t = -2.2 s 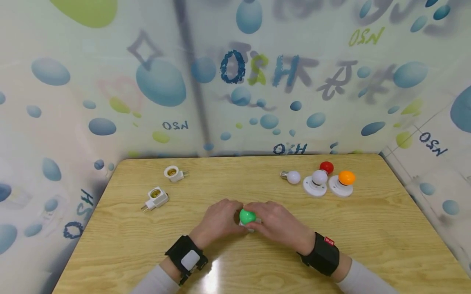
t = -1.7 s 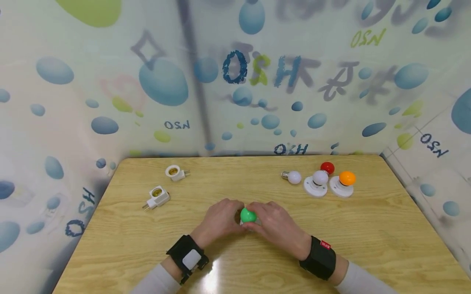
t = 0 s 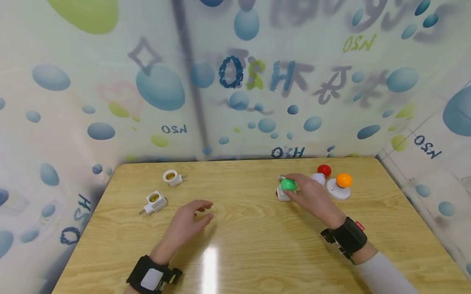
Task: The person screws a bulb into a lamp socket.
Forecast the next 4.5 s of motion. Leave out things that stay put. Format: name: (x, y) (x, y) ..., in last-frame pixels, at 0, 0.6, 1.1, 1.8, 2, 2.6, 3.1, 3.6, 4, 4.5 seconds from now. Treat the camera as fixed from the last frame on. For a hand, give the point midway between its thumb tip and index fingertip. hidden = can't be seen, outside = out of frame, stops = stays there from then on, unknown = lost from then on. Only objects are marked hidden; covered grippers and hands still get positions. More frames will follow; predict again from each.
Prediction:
square white plug-in lamp socket: (155, 202) (155, 202) (155, 202) (156, 200) (155, 201) (194, 204) (231, 214) (247, 226) stops
left hand: (208, 211) (198, 208) (165, 192) (150, 202) (150, 203) (189, 205) (227, 216) (242, 228) stops
right hand: (281, 185) (281, 183) (291, 178) (296, 181) (297, 181) (299, 179) (297, 182) (295, 183) (295, 182) (291, 172)

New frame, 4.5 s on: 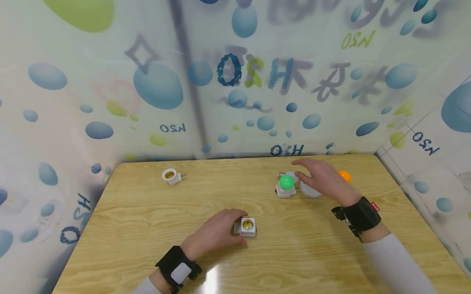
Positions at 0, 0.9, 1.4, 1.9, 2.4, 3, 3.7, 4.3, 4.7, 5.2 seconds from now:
white light bulb: (291, 176) (291, 175) (290, 174) (294, 167) (295, 166) (287, 183) (271, 201) (258, 214) (252, 215) (249, 218)
right hand: (290, 170) (287, 176) (287, 177) (290, 168) (291, 168) (281, 185) (266, 203) (253, 217) (248, 218) (244, 221)

